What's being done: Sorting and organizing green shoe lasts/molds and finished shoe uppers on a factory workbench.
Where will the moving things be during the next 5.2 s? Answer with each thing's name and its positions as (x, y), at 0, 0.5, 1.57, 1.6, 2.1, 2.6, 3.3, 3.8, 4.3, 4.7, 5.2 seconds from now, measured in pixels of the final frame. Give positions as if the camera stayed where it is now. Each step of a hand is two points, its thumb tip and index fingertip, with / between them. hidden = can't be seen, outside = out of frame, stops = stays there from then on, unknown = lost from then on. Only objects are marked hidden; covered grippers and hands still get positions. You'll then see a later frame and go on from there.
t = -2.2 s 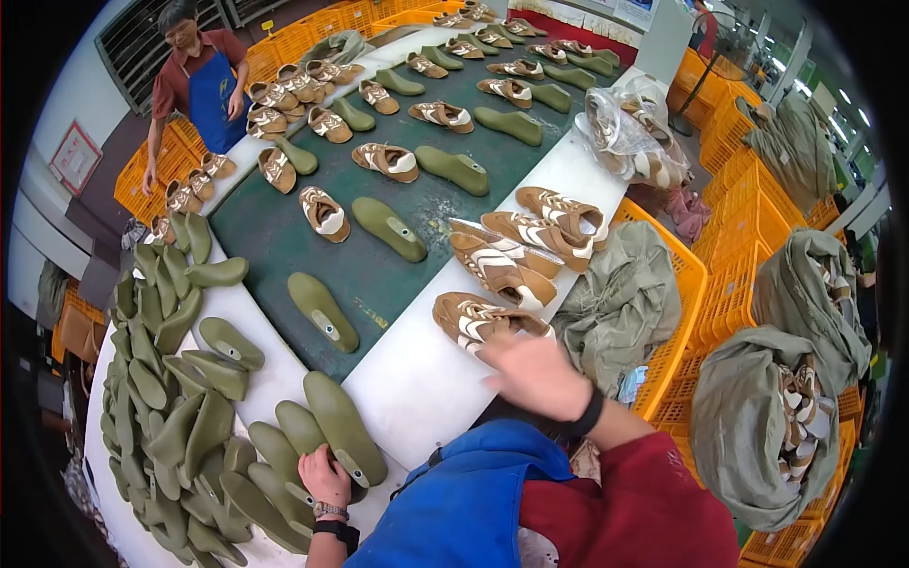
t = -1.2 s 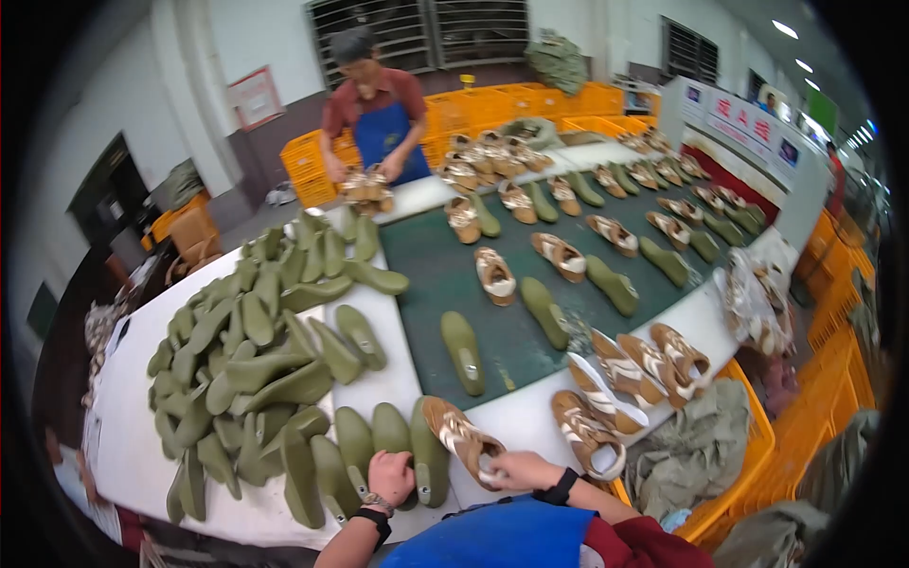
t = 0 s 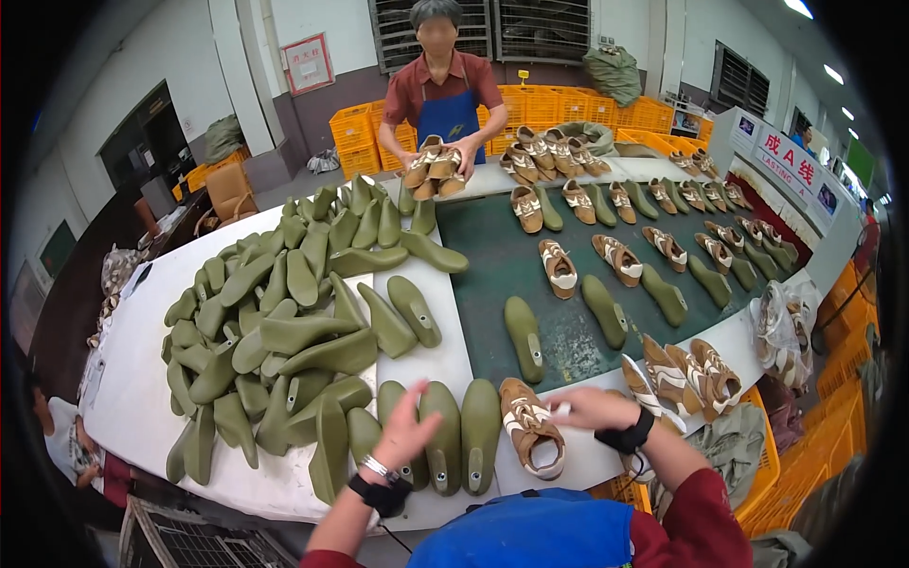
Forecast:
bunch of brown and white shoe uppers: (435, 168) (396, 275) (550, 332) (560, 344) (605, 424) (606, 425) (597, 427) (592, 434) stops
brown and white shoe upper: hidden hidden hidden hidden (605, 368) (605, 368) (589, 351) (607, 358) (641, 431) stops
brown and white shoe upper: hidden hidden hidden hidden (643, 390) (643, 379) (643, 389) (639, 381) (663, 397) stops
left hand: (437, 417)/(424, 384) (351, 255)/(328, 272) (519, 349)/(524, 305) (541, 348)/(547, 309) (563, 462)/(598, 448) (557, 393)/(567, 368) (575, 356)/(561, 334) (581, 353)/(582, 333) (628, 441)/(619, 391) (664, 471)/(691, 438) (682, 552)/(714, 461)
right hand: (550, 424)/(542, 404) (459, 264)/(460, 283) (544, 390)/(543, 342) (560, 393)/(564, 344) (666, 422)/(671, 406) (668, 401)/(680, 374) (608, 472)/(622, 437) (644, 407)/(663, 381) (699, 414)/(705, 408) (686, 437)/(690, 419) (585, 469)/(582, 448)

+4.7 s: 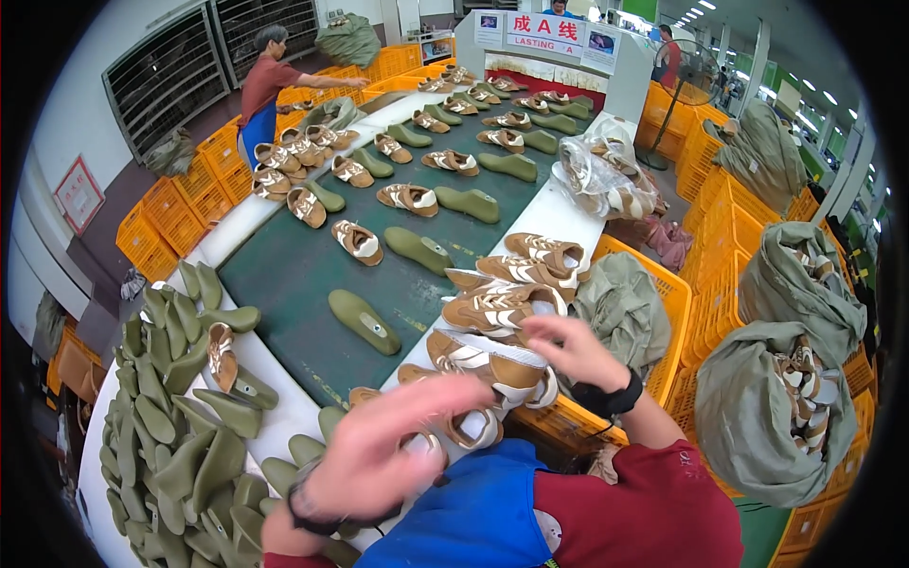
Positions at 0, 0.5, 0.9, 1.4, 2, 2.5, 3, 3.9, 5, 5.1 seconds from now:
brown and white shoe upper: (222, 355) (222, 355) (222, 355) (222, 355) (222, 355) (223, 360) (240, 388) (252, 475) (334, 279) (334, 279)
green shoe last: (334, 423) (334, 423) (334, 423) (334, 423) (334, 423) (334, 423) (334, 423) (334, 423) (334, 423) (263, 478)
left hand: (451, 456)/(474, 391) outside/(243, 560) outside/(94, 489) (327, 551)/(296, 530) (346, 551)/(317, 545) (326, 542)/(297, 533) (301, 531)/(251, 531) (261, 530)/(268, 494) (339, 511)/(307, 503) (338, 509)/(308, 501)
right hand: (532, 345)/(525, 326) (443, 445)/(425, 428) (438, 447)/(416, 434) (371, 298)/(364, 295) (427, 34)/(432, 38) (231, 380)/(222, 382) (200, 334)/(204, 338) (303, 523)/(283, 508) (346, 428)/(336, 425) (364, 468)/(341, 465)

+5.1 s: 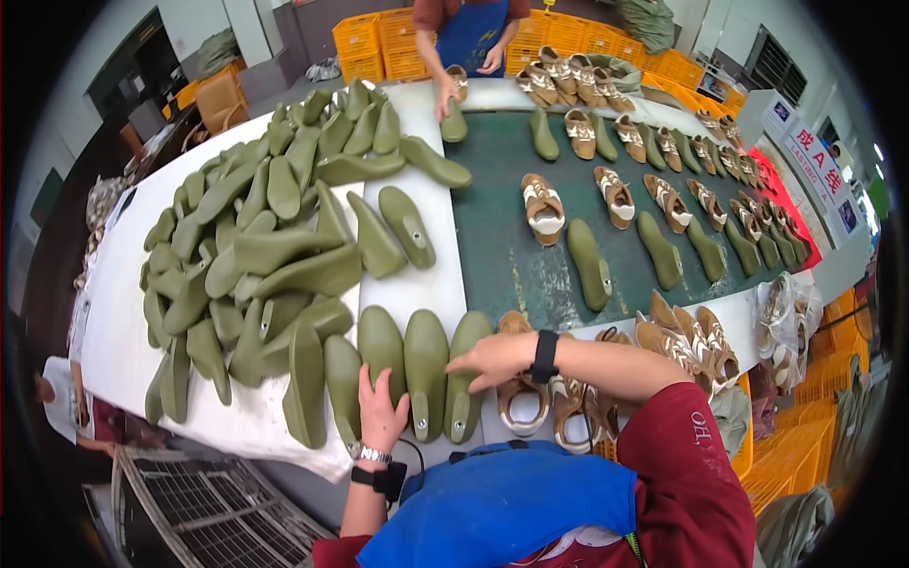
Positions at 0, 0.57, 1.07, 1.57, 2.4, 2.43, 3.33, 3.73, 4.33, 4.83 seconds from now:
brown and white shoe upper: (521, 393) (521, 393) (521, 393) (519, 377) (437, 366) (440, 361) (436, 304) (486, 337) (492, 220) (487, 209)
green shoe last: (466, 376) (472, 298) (490, 261) (521, 257) stops
right hand: (475, 393)/(452, 371) (461, 332)/(462, 331) (498, 293)/(490, 286) (532, 383)/(514, 342) (438, 362)/(436, 352) (431, 369)/(427, 359) (408, 433)/(400, 419) (478, 359)/(458, 348) (507, 234)/(501, 227) (482, 266)/(464, 253)

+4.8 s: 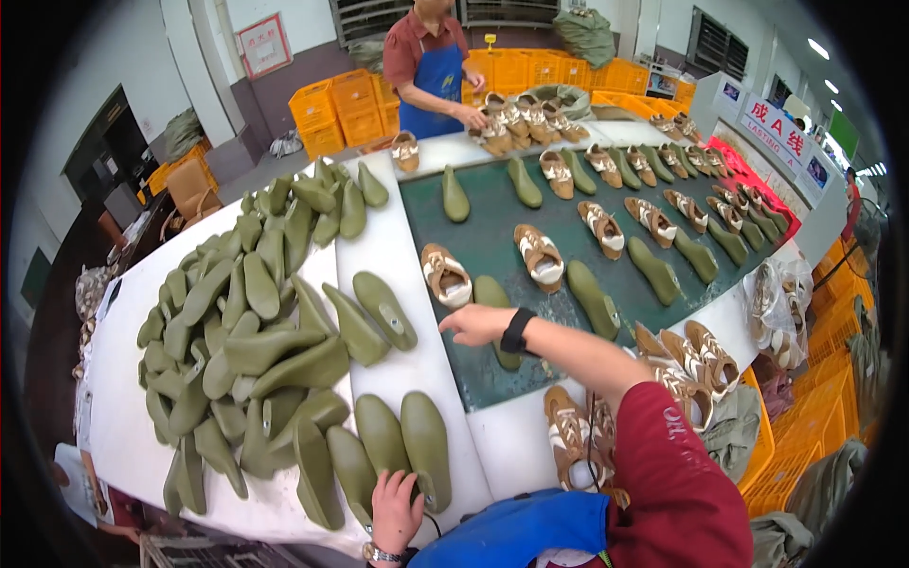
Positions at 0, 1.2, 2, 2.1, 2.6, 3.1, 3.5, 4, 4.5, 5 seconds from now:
brown and white shoe upper: hidden (592, 378) (557, 356) (557, 356) (557, 356) (557, 356) (557, 356) (563, 348) (569, 374) (433, 459)
left hand: (422, 501)/(414, 480) outside (491, 539)/(476, 549) (494, 539)/(479, 548) (507, 563)/(496, 561) (510, 558)/(498, 553) (421, 444)/(411, 422) (425, 448)/(411, 430) (411, 444)/(401, 420) (404, 480)/(403, 443)
right hand: (461, 336)/(442, 326) (625, 467)/(626, 448) (630, 559)/(628, 556) (630, 562)/(629, 559) (718, 448)/(709, 445) (862, 195)/(860, 200) (566, 280)/(566, 284) (521, 358)/(527, 347) (545, 459)/(545, 429) (414, 553)/(407, 535)

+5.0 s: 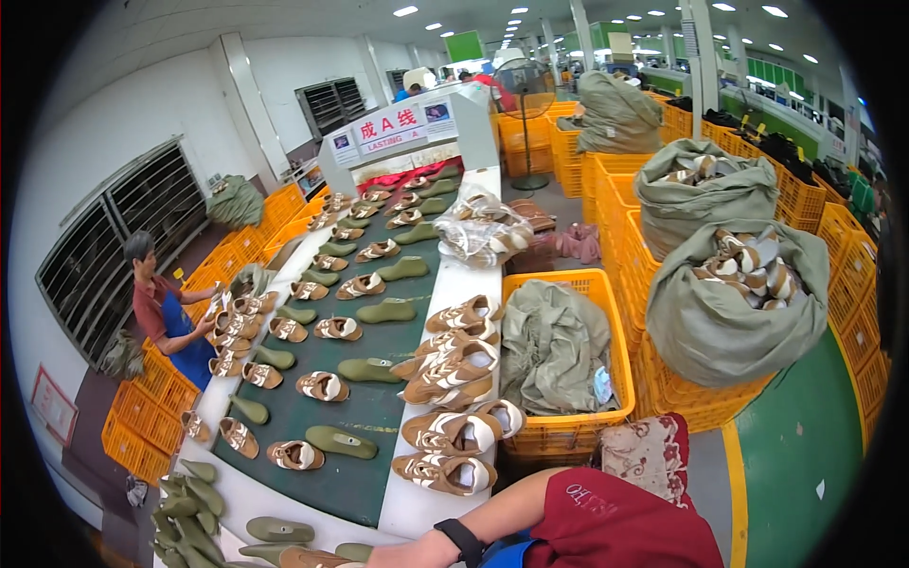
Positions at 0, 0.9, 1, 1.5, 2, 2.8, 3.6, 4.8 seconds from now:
brown and white shoe upper: (315, 559) outside outside outside outside outside outside (398, 559)
green shoe last: (355, 552) (355, 552) (355, 552) (355, 552) (355, 552) hidden (337, 509) (330, 493)
right hand: outside outside outside outside outside (381, 554)/(360, 549) (355, 525)/(343, 519) (310, 395)/(306, 397)

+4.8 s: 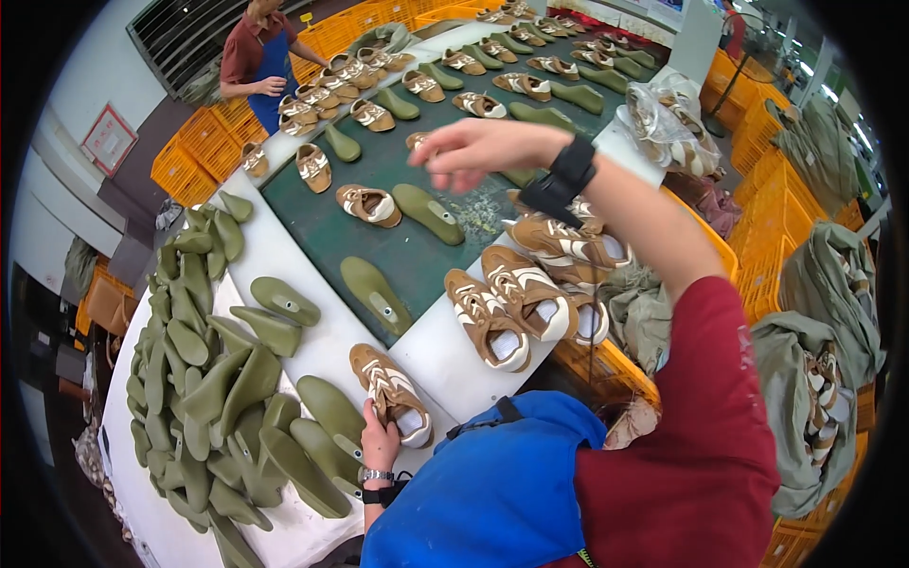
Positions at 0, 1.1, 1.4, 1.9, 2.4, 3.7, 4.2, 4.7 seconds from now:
brown and white shoe upper: (391, 393) (393, 394) (363, 403) (363, 403) (379, 403) (389, 393) stops
left hand: (389, 424)/(368, 399) (392, 427)/(365, 400) (464, 395)/(444, 325) (523, 444)/(555, 431) (384, 424)/(370, 399) unknown
right hand: (431, 169)/(419, 168) (164, 48)/(158, 60) (128, 48)/(129, 55) (243, 123)/(248, 129) (388, 399)/(384, 385) (406, 394)/(383, 386) (406, 396)/(382, 387) (399, 399)/(374, 391)

